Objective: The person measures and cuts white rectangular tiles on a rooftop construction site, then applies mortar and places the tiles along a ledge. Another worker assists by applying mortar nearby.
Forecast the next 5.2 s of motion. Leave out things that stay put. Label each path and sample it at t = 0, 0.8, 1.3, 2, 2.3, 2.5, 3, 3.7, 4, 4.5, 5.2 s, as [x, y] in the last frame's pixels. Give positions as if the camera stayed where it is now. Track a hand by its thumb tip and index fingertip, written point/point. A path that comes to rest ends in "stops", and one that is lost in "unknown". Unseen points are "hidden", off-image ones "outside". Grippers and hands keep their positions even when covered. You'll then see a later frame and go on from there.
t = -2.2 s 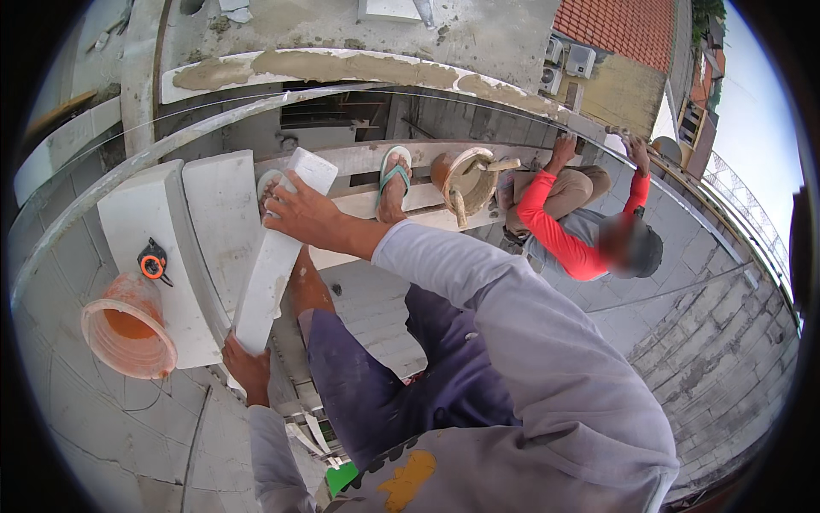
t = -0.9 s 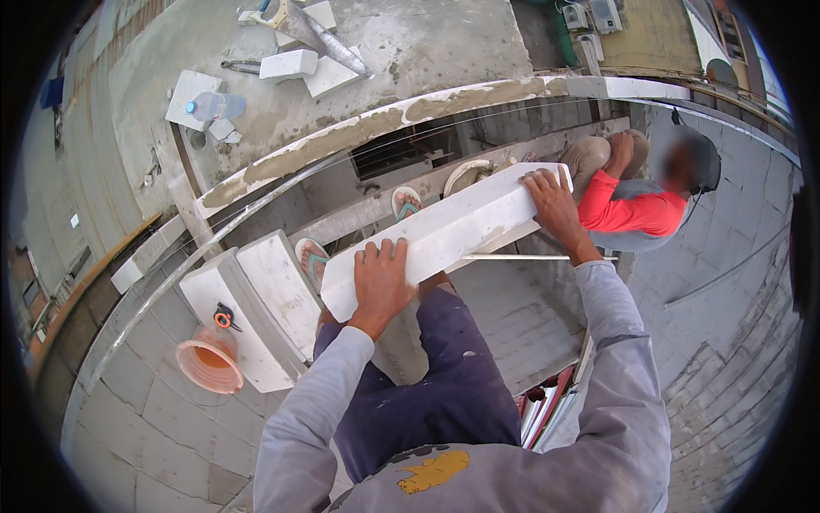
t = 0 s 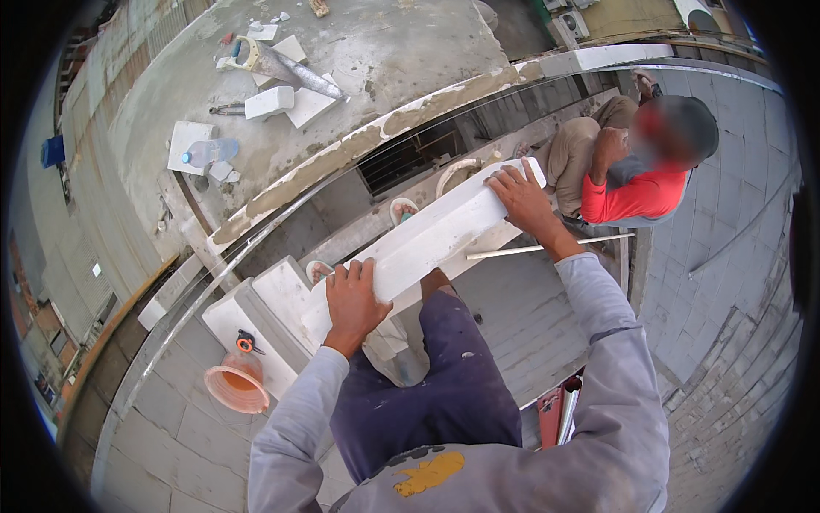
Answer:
long white block: [423, 242] [401, 257] [389, 280] [384, 290] [382, 283] [387, 273] [409, 261] [418, 261] [423, 255] [426, 246] [443, 221]
left hand: [384, 303]/[369, 263] [362, 323]/[346, 285] [343, 341]/[330, 302] [333, 356]/[320, 318] [333, 354]/[317, 317] [337, 348]/[321, 310] [361, 333]/[345, 296] [377, 323]/[362, 285] [385, 318]/[369, 278] [386, 309]/[372, 267] [423, 278]/[409, 229]
right hand: [502, 200]/[488, 182] [473, 211]/[461, 197] [463, 242]/[450, 228] [451, 261]/[438, 245] [448, 251]/[433, 236] [453, 239]/[436, 224] [478, 240]/[459, 211] [486, 224]/[474, 196] [497, 208]/[484, 188] [510, 201]/[493, 180] [559, 168]/[543, 144]

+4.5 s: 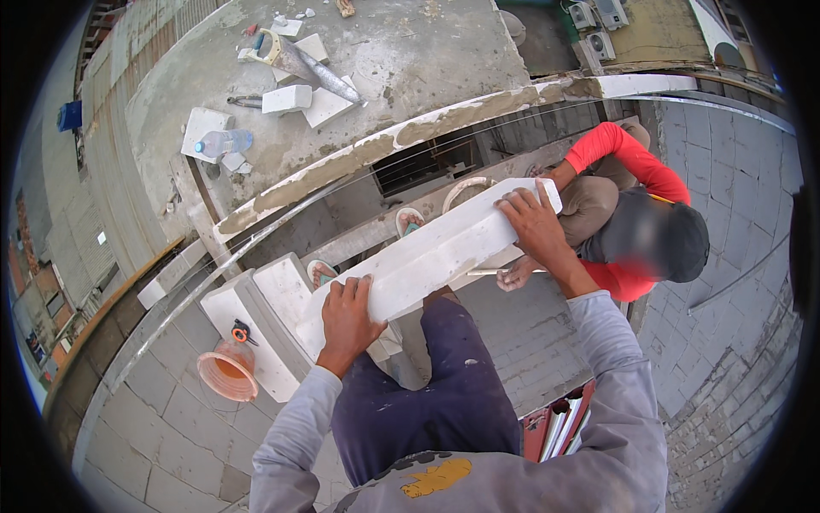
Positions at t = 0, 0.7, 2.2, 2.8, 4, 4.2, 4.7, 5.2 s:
long white block: [429, 258] [446, 237] [420, 148] stops
orange and black tape measure: [240, 332] [240, 332] [240, 332] [250, 327] [333, 311] [337, 308] [347, 261] [338, 237]
left hand: [379, 319]/[369, 278] [418, 296]/[409, 246] [272, 329]/[254, 323] [261, 326]/[242, 324] [336, 310]/[337, 295] [339, 304]/[339, 290] [344, 265]/[345, 255] [335, 232]/[336, 230]
right hand: [515, 226]/[500, 204] [568, 199]/[555, 173] [434, 380]/[436, 363] [392, 373]/[393, 357] [343, 332]/[328, 294] [345, 326]/[332, 287] [352, 279]/[349, 240] [355, 249]/[337, 220]

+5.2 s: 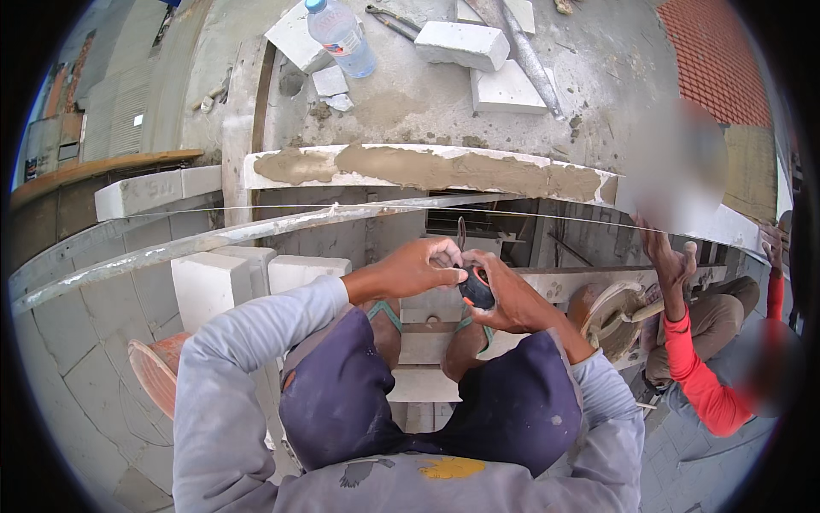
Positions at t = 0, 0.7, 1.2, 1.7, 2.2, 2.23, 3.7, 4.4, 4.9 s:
orange and black tape measure: [475, 286] [544, 276] [417, 192] [573, 205] [568, 177] [567, 173] [567, 285] [555, 268] [519, 281]
left hand: [467, 274]/[461, 268] [294, 225]/[303, 214] [250, 162]/[271, 149] [169, 175]/[185, 161] [165, 183]/[178, 169] [165, 182]/[177, 168] [153, 139]/[166, 125] [250, 218]/[249, 219] [502, 267]/[502, 245]
right hand: [475, 311]/[470, 253] [547, 275]/[549, 246] [425, 202]/[422, 161] [569, 211]/[567, 174] [563, 186]/[560, 152] [562, 185]/[560, 150] [559, 284]/[564, 255] [543, 271]/[552, 242] [498, 284]/[538, 208]

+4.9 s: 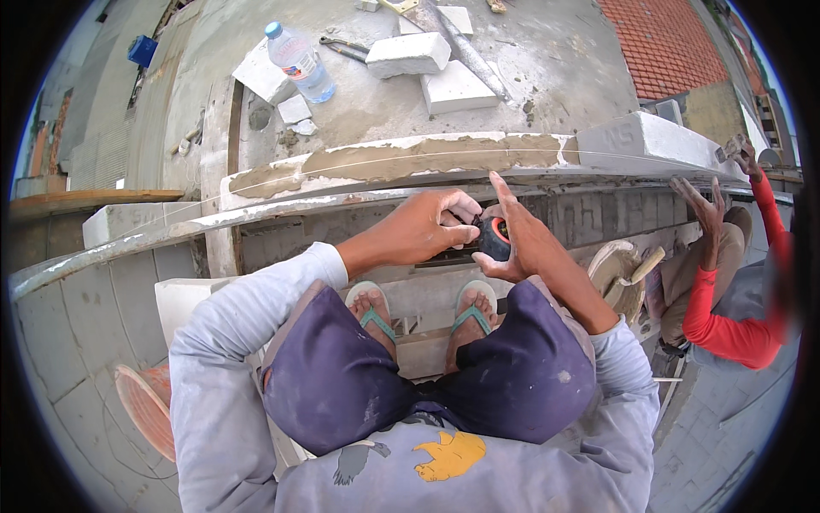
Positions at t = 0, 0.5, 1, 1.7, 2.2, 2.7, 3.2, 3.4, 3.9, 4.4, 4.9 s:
orange and black tape measure: [493, 237] [636, 352] [562, 339] [540, 291] [544, 286] [549, 278] [557, 271] [564, 274] [566, 289] [513, 303] hidden
left hand: [475, 233]/[472, 218] [391, 183]/[388, 171] [388, 175]/[385, 170] [376, 166]/[379, 160] [374, 166]/[375, 160] [377, 169]/[376, 162] [377, 166]/[374, 160] [382, 163]/[377, 158] [385, 167]/[380, 159] [339, 247]/[343, 224] [97, 412]/[104, 393]
right hand: [478, 260]/[497, 172] [622, 365]/[635, 333] [555, 329]/[540, 338] [556, 262]/[530, 269] [562, 259]/[536, 265] [568, 251]/[542, 258] [573, 243]/[547, 251] [575, 246]/[553, 255] [576, 267]/[559, 276] [585, 400]/[593, 381] [721, 399]/[706, 347]

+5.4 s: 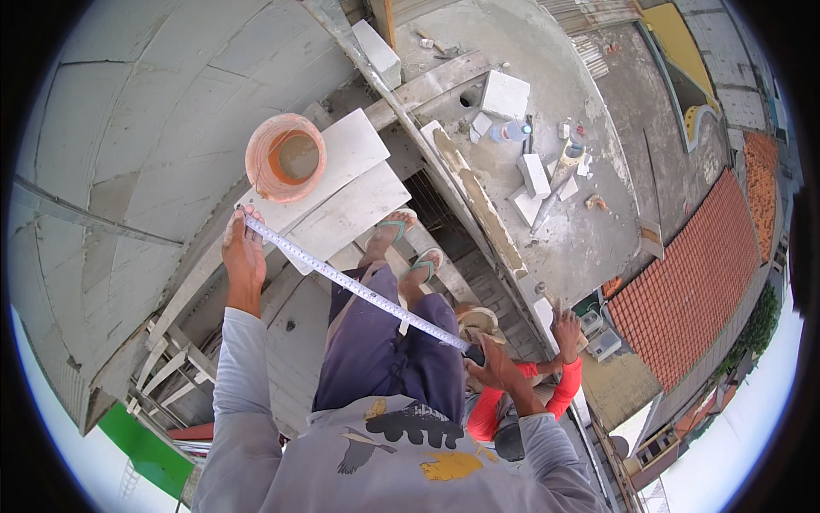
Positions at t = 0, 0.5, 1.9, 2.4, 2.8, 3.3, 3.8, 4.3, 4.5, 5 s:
orange and black tape measure: [475, 354] [437, 365] [375, 314] [330, 271] [293, 277] [298, 290] [289, 274] [355, 187] [404, 209] [445, 251]
long white block: [348, 215] [348, 215] [348, 215] [348, 215] [348, 223] [366, 241] [415, 278] [414, 286] [408, 298] [411, 303]
left hand: [240, 215]/[246, 207] [386, 310]/[404, 307] [350, 306]/[379, 299] [320, 259]/[320, 254] [289, 263]/[290, 263] [296, 279]/[297, 277] [298, 268]/[295, 252] [365, 199]/[369, 173] [406, 222]/[413, 201] [447, 261]/[448, 252]
right hand: [467, 363]/[476, 330] [424, 356]/[444, 321] [364, 317]/[391, 284] [363, 236]/[369, 225] [391, 174]/[410, 172] [414, 211]/[429, 211] [525, 306]/[510, 305] [451, 366]/[431, 358] [417, 381]/[399, 368] [389, 363]/[374, 352]

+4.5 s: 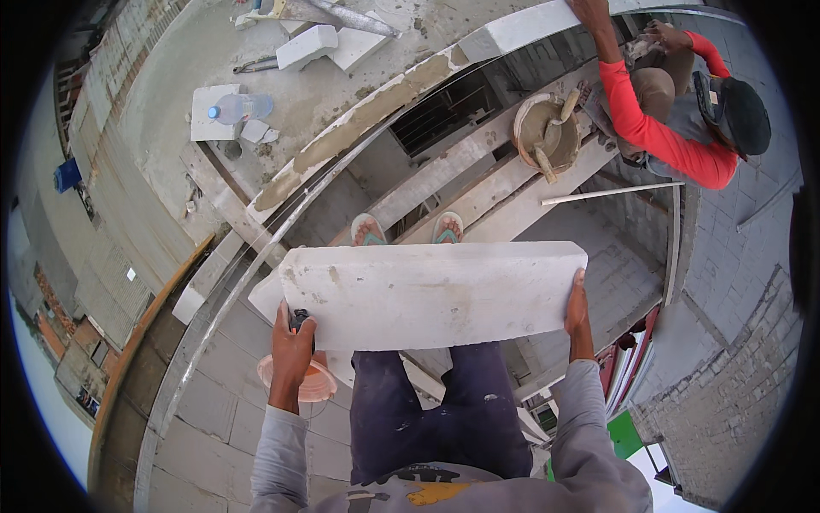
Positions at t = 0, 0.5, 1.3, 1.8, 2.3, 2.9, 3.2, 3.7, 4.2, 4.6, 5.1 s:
orange and black tape measure: [299, 321] [408, 176] [460, 221] [412, 145] [415, 146] [418, 141] [418, 142] [418, 143] [418, 142] [413, 149] [374, 246]
long white block: [433, 295] [486, 217] stops
left hand: [311, 322]/[297, 295] [423, 174]/[416, 166] [464, 227]/[473, 184] [417, 149]/[411, 146] [417, 151]/[417, 149] [422, 144]/[418, 142] [419, 142]/[418, 141] [418, 146]/[419, 142] [421, 146]/[420, 141] [415, 153]/[411, 149] [381, 250]/[374, 246]
right hand: [582, 268]/[562, 271] [564, 251]/[548, 257] [462, 213]/[463, 203] [530, 219]/[533, 219] [528, 226]/[534, 222] [536, 232]/[540, 229] [534, 233]/[538, 229] [533, 230]/[536, 227] [532, 229]/[537, 226] [522, 239]/[527, 237] [508, 295]/[513, 290]

